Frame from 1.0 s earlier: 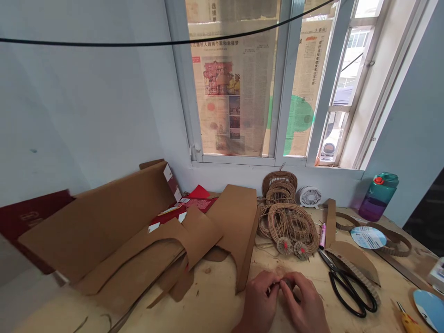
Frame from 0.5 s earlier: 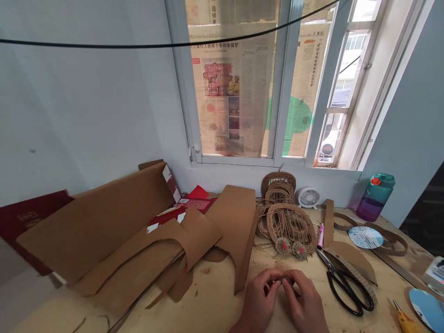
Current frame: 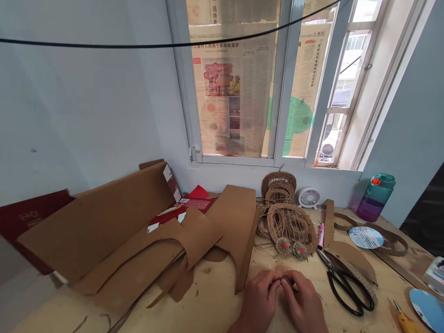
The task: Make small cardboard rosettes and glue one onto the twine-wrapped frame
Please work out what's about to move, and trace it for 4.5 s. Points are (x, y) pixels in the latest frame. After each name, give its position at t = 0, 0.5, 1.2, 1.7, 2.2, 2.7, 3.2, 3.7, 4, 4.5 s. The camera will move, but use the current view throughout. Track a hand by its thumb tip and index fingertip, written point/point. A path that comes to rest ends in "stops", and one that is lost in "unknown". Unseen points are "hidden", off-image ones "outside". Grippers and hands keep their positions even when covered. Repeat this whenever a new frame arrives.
left hand: (275, 283)/(283, 285) (279, 289)/(285, 292) (279, 289)/(285, 296) (279, 287)/(285, 291) (279, 289)/(286, 297) (278, 286)/(284, 291) (279, 288)/(286, 293) (279, 287)/(286, 294) (281, 287)/(289, 288) (279, 286)/(285, 292)
right hand: (283, 283)/(281, 284) (283, 281)/(283, 294) (282, 280)/(283, 294) (282, 280)/(281, 290) (283, 280)/(284, 294) (282, 278)/(282, 291) (281, 279)/(283, 294) stops

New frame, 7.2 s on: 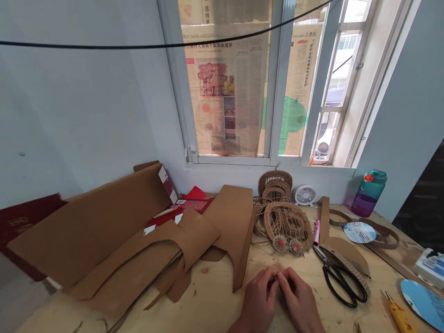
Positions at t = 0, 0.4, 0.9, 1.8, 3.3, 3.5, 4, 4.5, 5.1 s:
left hand: (275, 283)/(282, 286) (275, 286)/(281, 289) (274, 287)/(279, 290) (275, 286)/(281, 292) (273, 275)/(277, 273) (274, 276)/(279, 276) (273, 277)/(278, 280) stops
right hand: (278, 276)/(279, 289) (278, 276)/(281, 292) (277, 277)/(281, 293) (277, 277)/(281, 293) (278, 278)/(276, 282) stops

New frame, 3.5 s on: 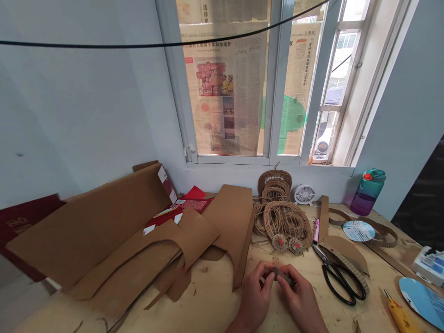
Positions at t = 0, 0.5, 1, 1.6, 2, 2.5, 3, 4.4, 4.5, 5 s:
left hand: (274, 274)/(279, 274) (273, 276)/(278, 279) (274, 281)/(280, 278) (273, 280)/(280, 279) (275, 282)/(279, 282) (274, 283)/(279, 285) (274, 281)/(280, 283) (277, 283)/(284, 280) (278, 282)/(284, 282) (276, 280)/(282, 285)

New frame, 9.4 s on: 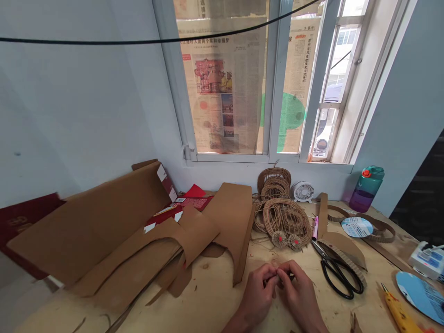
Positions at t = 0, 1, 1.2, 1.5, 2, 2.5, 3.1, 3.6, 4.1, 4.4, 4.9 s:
left hand: (279, 279)/(283, 283) (279, 280)/(282, 285) (280, 278)/(282, 282) (280, 277)/(283, 279) (279, 278)/(283, 281) (278, 279)/(283, 283) (276, 273)/(279, 276) (274, 271)/(279, 273) (273, 275)/(279, 275) (271, 275)/(277, 276) (270, 278)/(276, 279)

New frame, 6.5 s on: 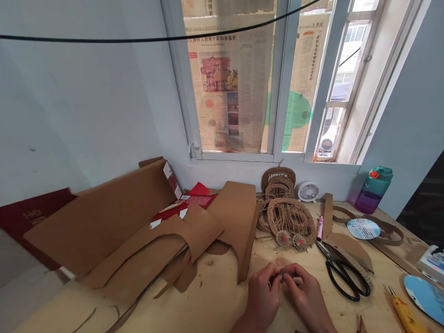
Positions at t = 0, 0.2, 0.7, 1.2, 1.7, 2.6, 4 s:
left hand: (277, 278)/(283, 283) (276, 276)/(284, 280) (274, 273)/(283, 275) (275, 276)/(282, 280) (278, 279)/(289, 275) (273, 279)/(280, 285) (277, 280)/(285, 278)

